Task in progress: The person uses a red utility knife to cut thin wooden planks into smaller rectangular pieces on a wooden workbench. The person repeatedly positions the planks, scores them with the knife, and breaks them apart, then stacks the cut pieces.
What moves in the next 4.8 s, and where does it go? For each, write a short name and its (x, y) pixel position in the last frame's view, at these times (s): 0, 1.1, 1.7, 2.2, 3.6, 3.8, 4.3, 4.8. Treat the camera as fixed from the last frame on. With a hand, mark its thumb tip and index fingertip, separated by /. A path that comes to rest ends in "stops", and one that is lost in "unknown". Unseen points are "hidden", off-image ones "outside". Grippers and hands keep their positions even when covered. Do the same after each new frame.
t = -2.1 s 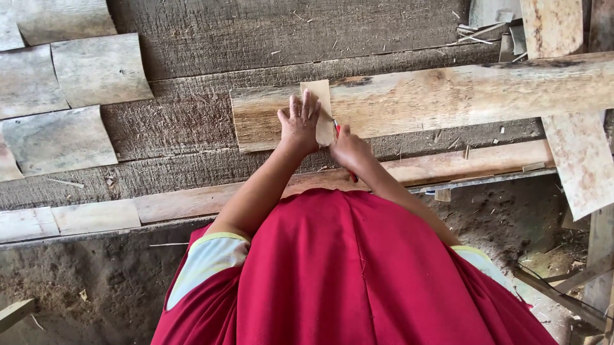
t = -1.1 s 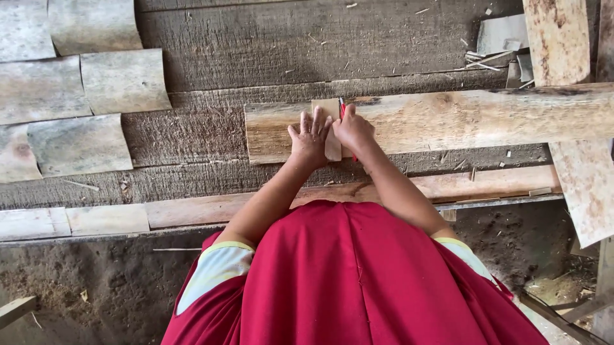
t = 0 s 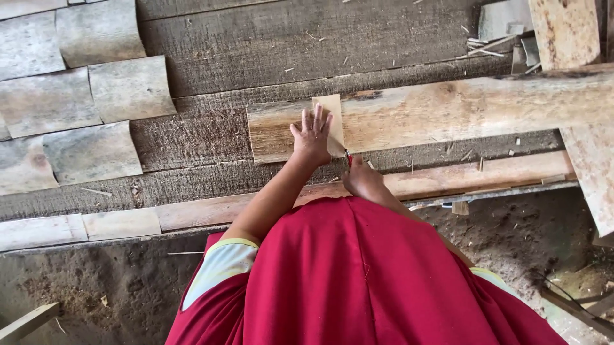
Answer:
red utility knife: (349, 161) (344, 113) (344, 111) (346, 128) (334, 133) (330, 138) (377, 117) (379, 117)
small rectangular wooden template: (331, 122) (329, 124) (328, 122) (329, 123) (324, 126) (326, 126) (372, 106) (376, 105)
left hand: (326, 160)/(329, 118) (327, 164)/(329, 118) (327, 163)/(330, 118) (329, 162)/(330, 117) (295, 137)/(296, 109) (272, 130)/(249, 114) (267, 125)/(248, 122) (308, 123)/(298, 108)
right hand: (344, 172)/(355, 167) (336, 120)/(347, 114) (336, 119)/(346, 114) (338, 141)/(349, 134) (326, 146)/(339, 125) (317, 150)/(340, 120) (360, 135)/(386, 107) (363, 132)/(385, 108)

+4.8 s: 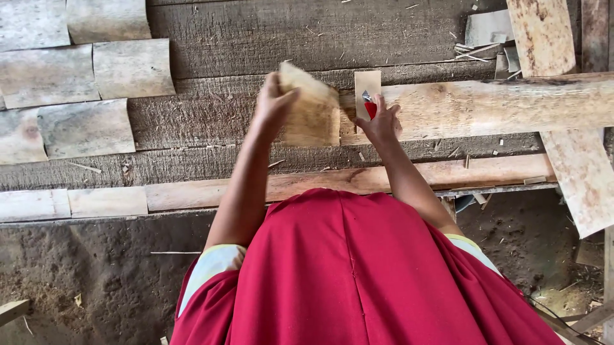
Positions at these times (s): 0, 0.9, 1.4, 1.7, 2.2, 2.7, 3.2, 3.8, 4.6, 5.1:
red utility knife: (370, 107) (405, 121) (394, 114) (379, 108) (370, 121) (384, 120) (384, 122) (381, 125) (394, 121) (386, 121)
small rectangular wooden template: (367, 96) (391, 106) (378, 107) (364, 107) (359, 105) (360, 108) (361, 109) (364, 107) (362, 113) (364, 112)
cut rectangular wood piece: (309, 101) (279, 116) (266, 112) stops
left hand: (302, 96)/(293, 82) (346, 121)/(338, 106) (320, 104)/(316, 104) (296, 111)/(285, 97) (354, 137)/(359, 100) (358, 136)/(359, 101) (347, 143)/(361, 103) (357, 143)/(365, 104) (355, 115)/(350, 84) (365, 132)/(364, 91)
right hand: (355, 121)/(377, 99) (388, 119)/(397, 118) (376, 123)/(394, 104) (364, 122)/(378, 102) (363, 134)/(371, 110) (371, 131)/(379, 111) (375, 131)/(378, 113) (370, 134)/(376, 120) (383, 123)/(391, 122) (375, 132)/(384, 109)

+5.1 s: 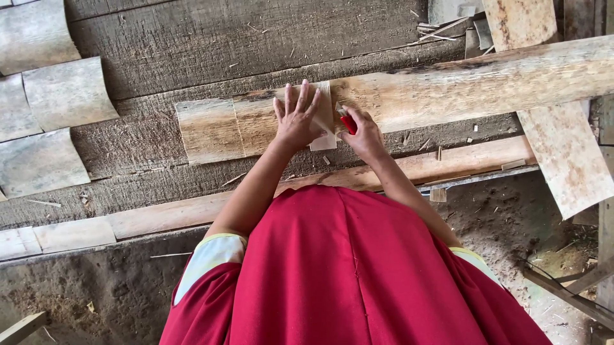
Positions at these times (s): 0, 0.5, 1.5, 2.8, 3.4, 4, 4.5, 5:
red utility knife: (347, 122) (334, 138) (380, 114) (345, 108) (343, 135) (348, 171) (341, 154) (333, 104)
right hand: (337, 135)/(344, 108) (332, 148)/(332, 116) (361, 118)/(373, 106) (335, 97)/(341, 95) (330, 99)/(336, 89) (337, 136)/(338, 134) (339, 155)/(344, 151) (327, 96)/(333, 95)

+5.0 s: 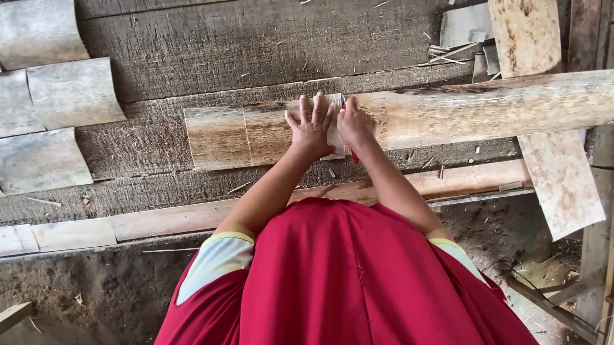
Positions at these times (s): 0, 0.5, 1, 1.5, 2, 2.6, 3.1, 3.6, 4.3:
red utility knife: (346, 120) (359, 154) (360, 189) (361, 178) (350, 137) (359, 163) (348, 160) (350, 131) (355, 155)
right hand: (341, 112)/(346, 111) (341, 122)/(345, 118) (353, 156)/(351, 155) (352, 164)/(356, 162) (340, 111)/(346, 110) (343, 132)/(347, 129) (348, 170)/(351, 162) (343, 116)/(347, 115) (333, 119)/(345, 121)

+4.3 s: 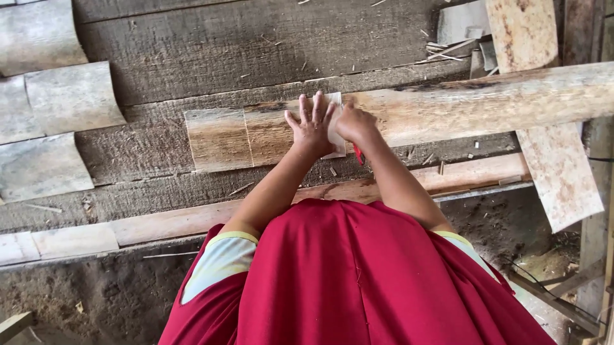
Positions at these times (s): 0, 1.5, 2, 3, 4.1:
red utility knife: (358, 151) (376, 162) hidden hidden (407, 124)
small rectangular wooden template: (333, 124) (334, 125) (333, 121) (365, 115) (398, 105)
long thin wooden plank: (432, 114) (432, 114) (432, 114) (455, 112) (493, 105)
cut rectangular wood piece with dark edge mark: hidden hidden hidden (302, 128) (280, 134)
left hand: (340, 151)/(333, 106) (332, 144)/(334, 110) (311, 126)/(309, 100) (268, 122)/(257, 110) (340, 136)/(340, 123)
right hand: (336, 116)/(347, 118) (374, 141)/(382, 141) (322, 150)/(340, 121) (352, 136)/(379, 109) (388, 135)/(413, 122)

